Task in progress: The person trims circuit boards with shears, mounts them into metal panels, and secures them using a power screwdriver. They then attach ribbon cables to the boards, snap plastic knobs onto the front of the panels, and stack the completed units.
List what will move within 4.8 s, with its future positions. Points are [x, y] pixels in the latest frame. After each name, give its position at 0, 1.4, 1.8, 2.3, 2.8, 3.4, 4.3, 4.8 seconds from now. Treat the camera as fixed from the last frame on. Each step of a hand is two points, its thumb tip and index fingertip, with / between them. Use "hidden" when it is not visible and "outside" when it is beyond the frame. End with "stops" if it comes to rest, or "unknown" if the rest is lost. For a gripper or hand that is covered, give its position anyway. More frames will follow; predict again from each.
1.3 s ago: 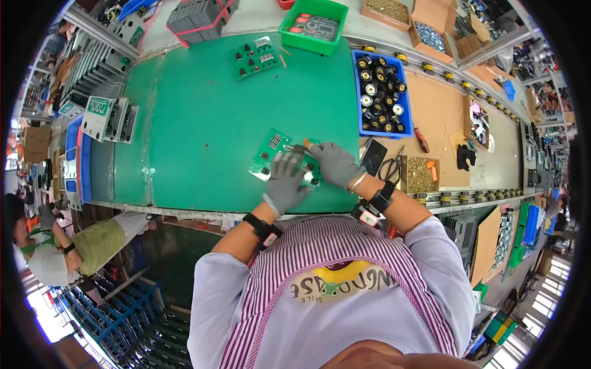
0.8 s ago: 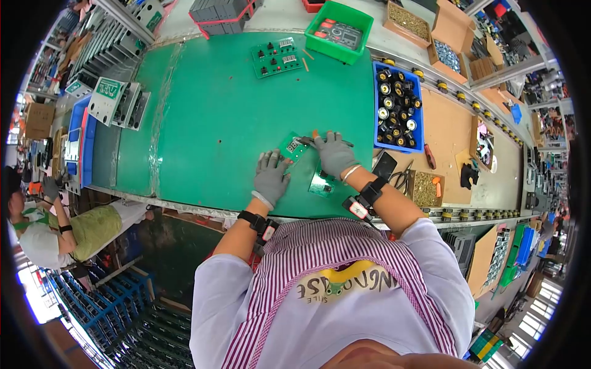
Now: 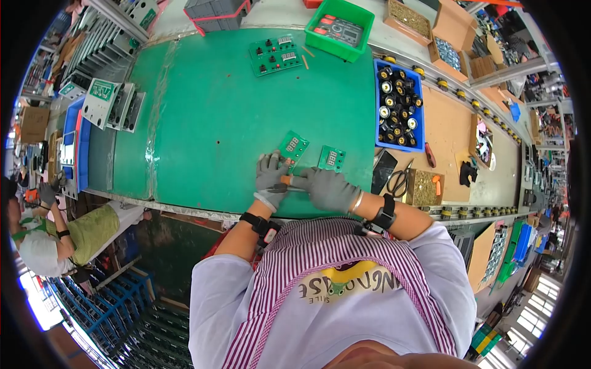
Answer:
dark cutting pliers: [283, 188] [363, 110] [368, 122] stops
green circuit board: [288, 152] [292, 171] [286, 178] [288, 178] [438, 238] [457, 256] stops
green circuit board: [331, 163] [331, 163] [330, 174] [345, 185] [462, 287] [452, 281] [443, 281] [451, 286]
left hand: [291, 174]/[288, 160] [296, 161]/[309, 149] [279, 177]/[268, 170] [278, 185]/[283, 178] [444, 248]/[443, 241] [459, 259]/[465, 258] [458, 257]/[460, 258] [450, 262]/[461, 263]
right hand: [314, 184]/[299, 172] [367, 126]/[375, 109] [337, 176]/[348, 173] [349, 185]/[353, 180] [465, 292]/[465, 281] [448, 292]/[451, 288] [441, 291]/[448, 287] [453, 299]/[457, 298]

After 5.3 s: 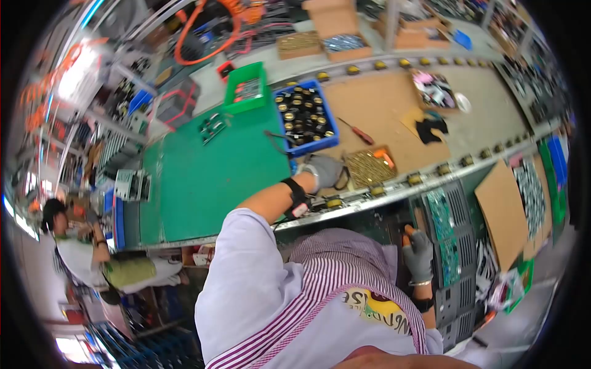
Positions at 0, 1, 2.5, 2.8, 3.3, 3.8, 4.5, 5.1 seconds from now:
green circuit board: [210, 123] [214, 131] [250, 183] [316, 216] [401, 277] [455, 313] [451, 309] [450, 303]
green circuit board: [214, 132] [214, 132] hidden hidden hidden [448, 336] stops
left hand: [335, 178]/[333, 171] [214, 137]/[210, 134] [248, 178]/[244, 175] [314, 210]/[318, 210] [454, 320]/[459, 320] [448, 321]/[448, 319] [435, 318]/[452, 316] [423, 324]/[441, 319]
right hand: [408, 245]/[411, 236] [241, 160]/[249, 157] [345, 214]/[348, 205] [427, 317]/[439, 312] [455, 345]/[459, 342] [441, 350]/[447, 346] [435, 353]/[453, 347] [436, 347]/[454, 341]

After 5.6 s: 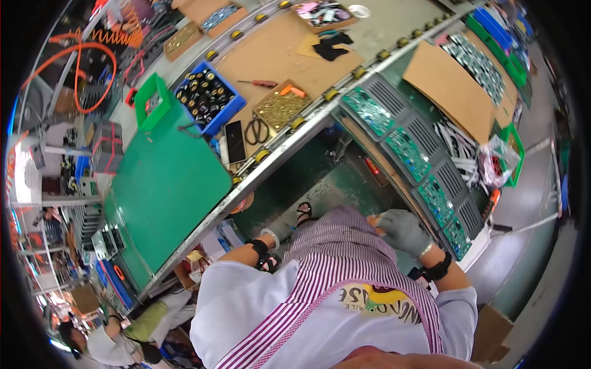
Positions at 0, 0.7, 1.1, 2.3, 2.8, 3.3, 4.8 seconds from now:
left hand: [296, 229]/[297, 228] [228, 208]/[237, 206] [226, 217]/[236, 210] [229, 224]/[238, 216] [269, 181]/[267, 164] [316, 215]/[317, 205] [388, 198]/[393, 188]
right hand: [379, 233]/[373, 224] [259, 261]/[260, 258] [249, 263]/[251, 259] [288, 167]/[294, 170] [297, 151]/[282, 156] [319, 224]/[325, 180] [389, 184]/[396, 163]

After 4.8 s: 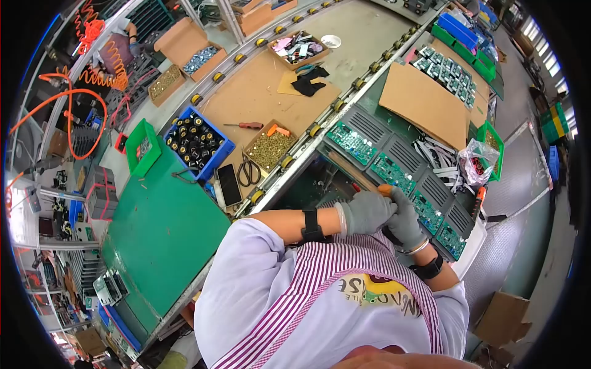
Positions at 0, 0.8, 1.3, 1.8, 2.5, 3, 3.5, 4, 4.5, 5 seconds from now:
orange and black power screwdriver: [478, 202] [478, 202] [478, 202] [478, 202] [505, 250] [522, 311] [523, 299] [524, 289] [511, 261] [510, 254]
left hand: [380, 220]/[383, 211] [274, 153]/[280, 150] [268, 144]/[271, 141] [284, 133]/[288, 131] [456, 214]/[453, 214] [468, 255]/[466, 257] [474, 252]/[471, 255] [473, 254]/[470, 259] [465, 237]/[465, 238] [464, 241]/[464, 241]
right hand: [379, 208]/[383, 189] [370, 210]/[372, 199] [433, 230]/[435, 223] [481, 232]/[482, 231] [504, 249]/[504, 247] [508, 319]/[516, 300] [516, 296]/[515, 281] [514, 282]/[517, 274] [497, 249]/[501, 248] [494, 245]/[499, 244]

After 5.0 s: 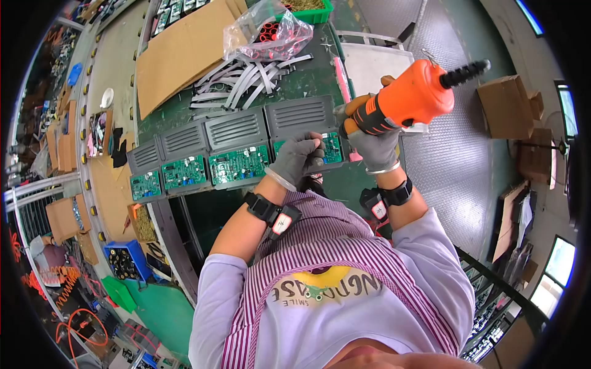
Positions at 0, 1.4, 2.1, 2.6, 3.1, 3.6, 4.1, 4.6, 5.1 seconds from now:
orange and black power screwdriver: [402, 101] [435, 149] [407, 161] [429, 148] [409, 155] [363, 168] [350, 163] [303, 98] [270, 93]
left hand: [316, 141]/[319, 139] [299, 135]/[304, 136] [295, 128]/[297, 137] [295, 128]/[300, 136] [278, 166]/[280, 167] [257, 169]/[261, 166] [259, 170]/[268, 171] [262, 183]/[268, 187] [258, 184]/[266, 181]
right hand: [347, 122]/[353, 114] [372, 152]/[381, 139] [350, 162]/[353, 160] [356, 153]/[365, 138] [333, 174]/[339, 138] [288, 198]/[290, 153] [275, 189]/[281, 157] [257, 134]/[258, 127] [241, 141]/[243, 115]

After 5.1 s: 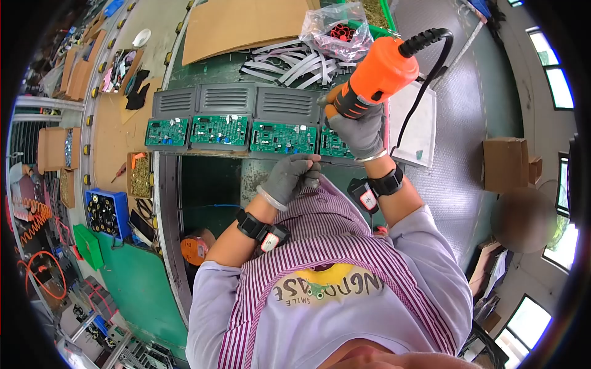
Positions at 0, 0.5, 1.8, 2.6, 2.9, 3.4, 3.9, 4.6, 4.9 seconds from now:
orange and black power screwdriver: [371, 81] [434, 124] [443, 155] [392, 135] [377, 121] [428, 130] [432, 144] [431, 140] [422, 128]
left hand: [309, 160]/[316, 160] [305, 151]/[310, 153] [318, 156]/[324, 162] [319, 158]/[326, 165] [320, 157]/[327, 165] [306, 165]/[311, 166] [300, 152]/[304, 155] stops
right hand: [326, 111]/[339, 89] [365, 134]/[376, 117] [381, 173]/[386, 142] [334, 146]/[339, 139] [325, 146]/[326, 136] [373, 137]/[373, 126] [363, 156]/[371, 132] [366, 158]/[370, 127] [355, 136]/[363, 120]

